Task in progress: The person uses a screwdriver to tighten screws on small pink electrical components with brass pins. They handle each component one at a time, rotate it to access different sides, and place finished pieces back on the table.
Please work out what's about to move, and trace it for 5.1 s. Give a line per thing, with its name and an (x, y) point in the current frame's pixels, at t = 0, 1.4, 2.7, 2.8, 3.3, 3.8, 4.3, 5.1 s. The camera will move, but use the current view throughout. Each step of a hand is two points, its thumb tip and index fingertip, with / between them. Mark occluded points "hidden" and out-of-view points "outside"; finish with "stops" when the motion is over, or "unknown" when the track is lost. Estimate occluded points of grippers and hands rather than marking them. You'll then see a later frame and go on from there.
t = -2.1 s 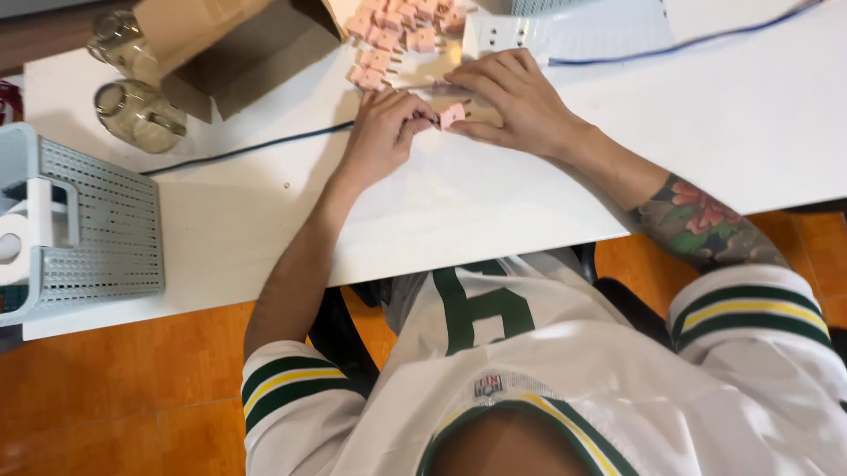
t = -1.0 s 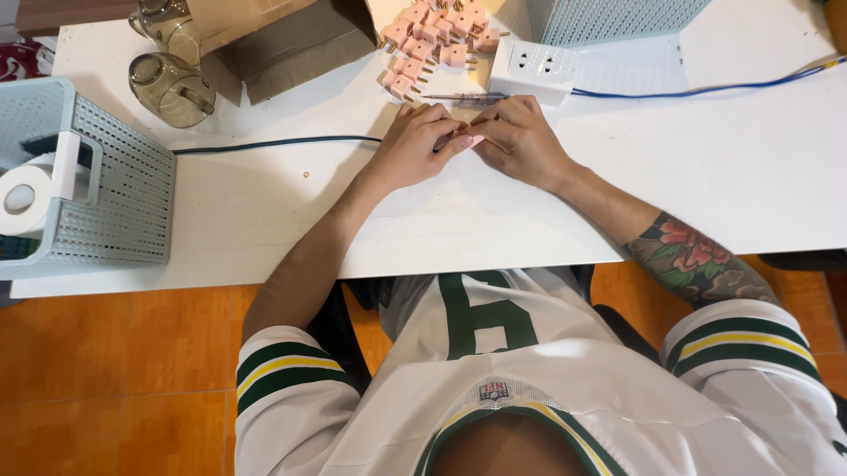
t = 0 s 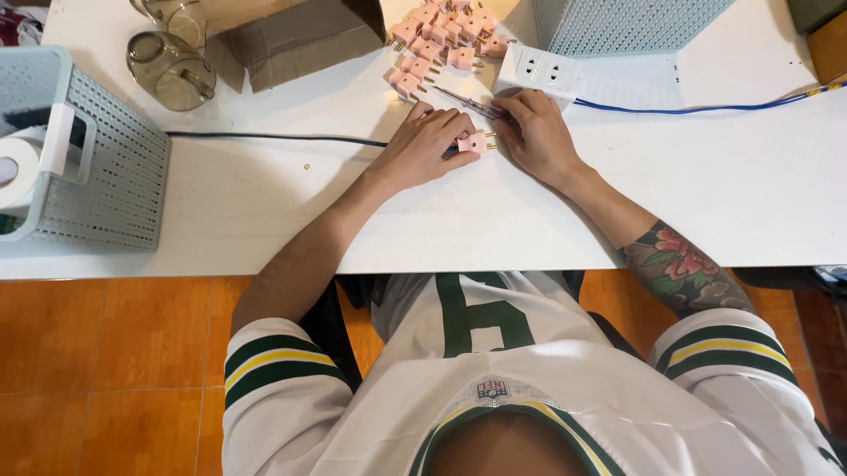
pink plug body with brass pins: (472, 143) (475, 144) (472, 142) (481, 149) (484, 141) stops
clear-handled screwdriver: (470, 103) (506, 129) (496, 138) (496, 136) (503, 115) (507, 113) (513, 113) (520, 108)
dark blue cable: (304, 136) (315, 143) (310, 138) (314, 139) (321, 129) (323, 122) (325, 125) (325, 115)
left hand: (474, 155)/(469, 136) (477, 155)/(465, 138) (478, 155)/(465, 139) (473, 153)/(466, 144) (482, 154)/(476, 135) (493, 151)/(474, 136) (428, 98)/(412, 127) (463, 116)/(436, 136)
right hand: (499, 122)/(496, 107) (521, 129)/(514, 110) (491, 147)/(493, 119) (495, 145)/(491, 122) (497, 124)/(494, 95) (501, 125)/(507, 94) (504, 122)/(511, 96) (512, 123)/(526, 84)

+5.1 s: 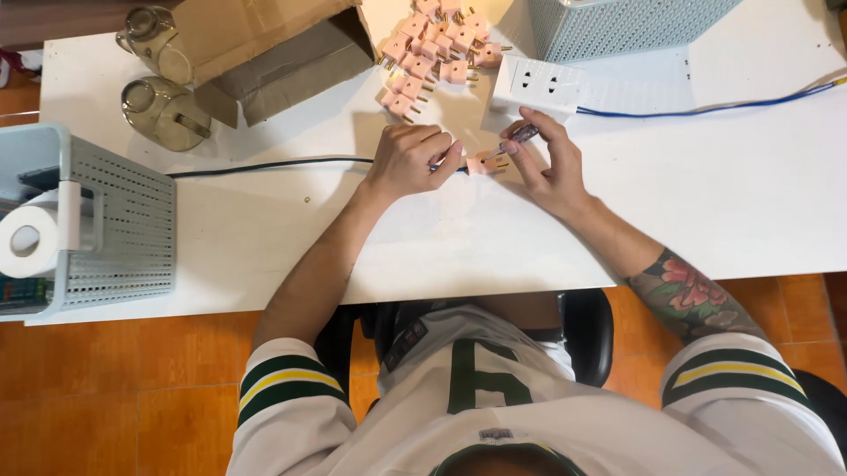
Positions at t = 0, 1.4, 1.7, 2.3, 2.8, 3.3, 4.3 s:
left hand: (459, 143)/(433, 164) (469, 161)/(461, 135) (479, 163)/(470, 156) (479, 163)/(464, 156) (480, 159)/(464, 154) (477, 156)/(470, 157) (417, 216)/(401, 145)
right hand: (510, 145)/(522, 108) (518, 132)/(540, 93) (515, 135)/(536, 95) (519, 129)/(543, 93) (522, 143)/(540, 113) (516, 143)/(520, 112) (550, 120)/(498, 101)

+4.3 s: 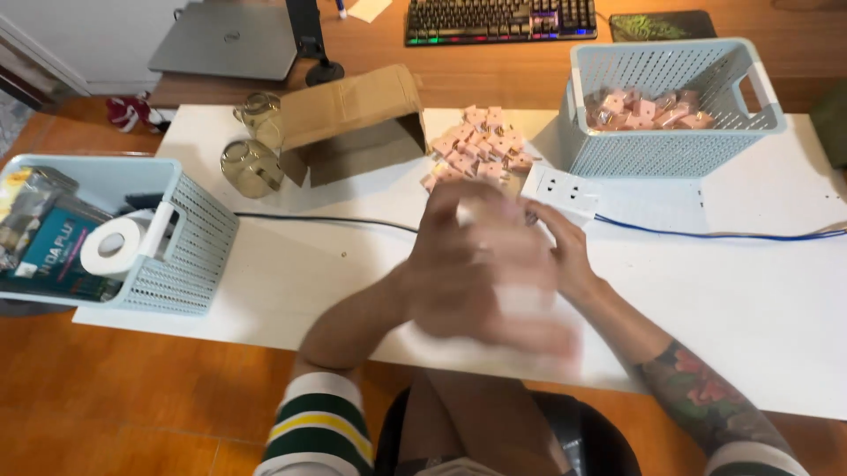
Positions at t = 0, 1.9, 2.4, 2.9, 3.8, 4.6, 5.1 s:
dark blue cable: (344, 219) (344, 219) (344, 219) (344, 219) (357, 236) (362, 217) (362, 212)
left hand: (440, 279)/(437, 216) (474, 388)/(558, 408) unknown
right hand: (567, 219)/(524, 197) (536, 233)/(536, 211) (541, 237)/(546, 214) (534, 231)/(534, 208) (524, 231)/(517, 207) (527, 235)/(515, 223) (530, 235)/(518, 218)

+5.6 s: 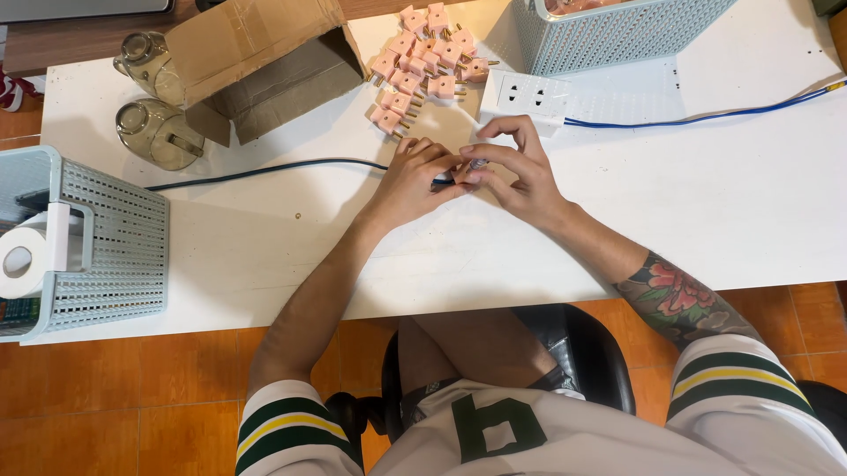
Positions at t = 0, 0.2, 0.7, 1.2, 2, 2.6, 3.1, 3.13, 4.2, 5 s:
clear-handled screwdriver: (475, 165) (480, 157) (481, 157) (507, 132) (484, 153) (474, 163) (479, 162) (480, 161) (485, 151) (483, 130)
dark blue cable: (299, 163) (299, 162) (300, 161) (299, 144) (289, 146) stops
left hand: (471, 190)/(465, 165) (469, 188)/(466, 164) (468, 183)/(468, 164) (459, 173)/(464, 150) (460, 180)/(462, 156) (460, 182)/(464, 157) (458, 182)/(463, 158) (458, 182)/(462, 158) (460, 181)/(462, 156) (454, 163)/(466, 151)
right hand: (472, 169)/(466, 146) (481, 158)/(470, 134) (487, 156)/(476, 138) (520, 130)/(529, 109) (486, 153)/(492, 131) (476, 164)/(475, 145) (485, 164)/(475, 144) (484, 165)/(473, 144) (478, 156)/(477, 126) (491, 139)/(493, 130)

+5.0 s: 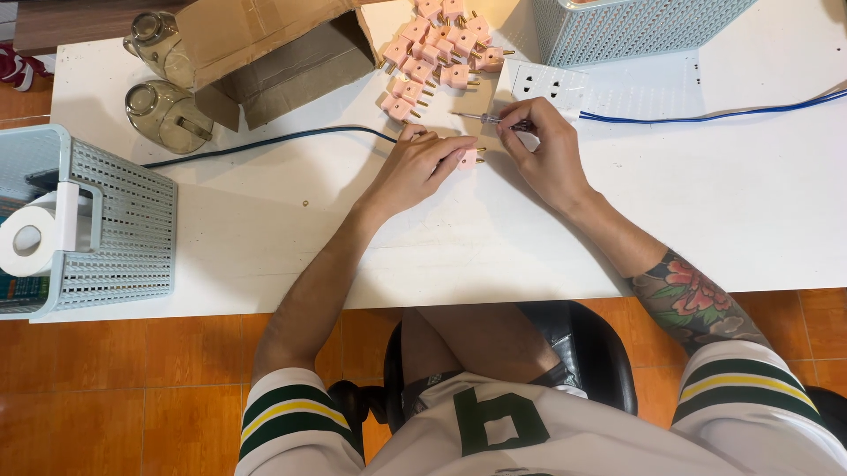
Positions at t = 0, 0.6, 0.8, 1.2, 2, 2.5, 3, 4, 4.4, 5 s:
pink plug body with brass pins: (467, 157) (457, 145) (461, 151) (466, 151) (457, 132) (461, 144) (458, 144) (467, 155) stops
clear-handled screwdriver: (494, 120) (487, 133) (481, 130) (469, 124) (511, 110) (516, 130) (501, 142) (487, 148) (495, 144) (534, 117)
left hand: (463, 154)/(475, 141) (444, 133)/(461, 122) (451, 141)/(467, 125) (467, 157)/(468, 131) (457, 147)/(459, 115) (460, 155)/(466, 128) (460, 155)/(466, 126) (466, 161)/(474, 132) (466, 161)/(475, 130) (470, 160)/(467, 132)
right hand: (502, 131)/(505, 121) (484, 144)/(484, 127) (466, 158)/(470, 129) (474, 158)/(472, 142) (516, 121)/(516, 107) (520, 139)/(522, 104) (512, 145)/(505, 120) (502, 149)/(492, 137) (513, 146)/(500, 121) (553, 117)/(563, 93)

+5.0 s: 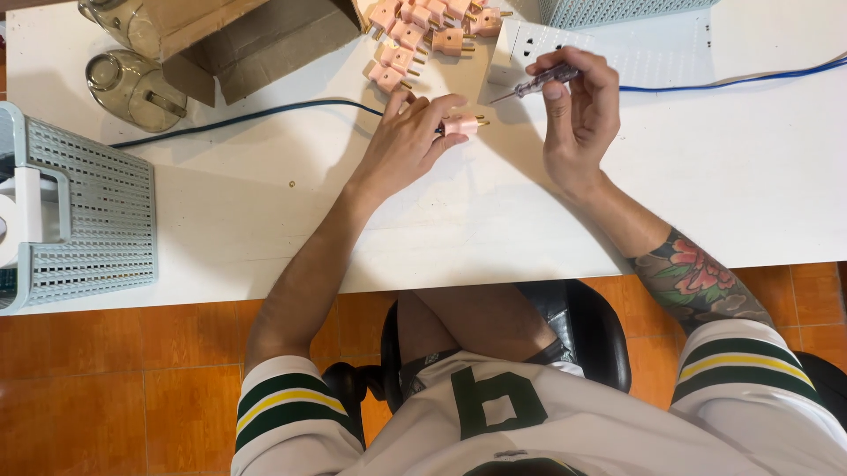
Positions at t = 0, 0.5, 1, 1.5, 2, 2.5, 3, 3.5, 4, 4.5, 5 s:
pink plug body with brass pins: (461, 126) (455, 126) (404, 92) (410, 94) (410, 93) (441, 122) (441, 149) (439, 149) (449, 148) stops
clear-handled screwdriver: (535, 85) (533, 77) (477, 93) (466, 89) (466, 89) (466, 89) (466, 89) (466, 89) (477, 88) (495, 71) (487, 119)
pink plug cover: hidden hidden hidden hidden hidden (441, 121) (447, 134) (469, 111) stops
dark blue cable: (278, 107) (272, 111) (252, 128) (254, 132) (253, 133) (259, 134) stops
left hand: (465, 134)/(461, 103) (449, 114)/(456, 98) (392, 82)/(402, 80) (396, 81)/(409, 83) (396, 82)/(412, 83) (430, 103)/(436, 109) (433, 116)/(437, 126) (442, 163)/(441, 143) (453, 165)/(446, 142) (453, 159)/(454, 141) (460, 162)/(450, 145)
right hand: (556, 85)/(567, 57) (539, 76)/(548, 46) (499, 103)/(495, 96) (449, 141)/(447, 123) (434, 160)/(419, 136) (440, 137)/(445, 97) (453, 149)/(452, 122) (469, 122)/(486, 101) (487, 107)/(503, 89) (516, 81)/(523, 66) (504, 119)/(488, 93)

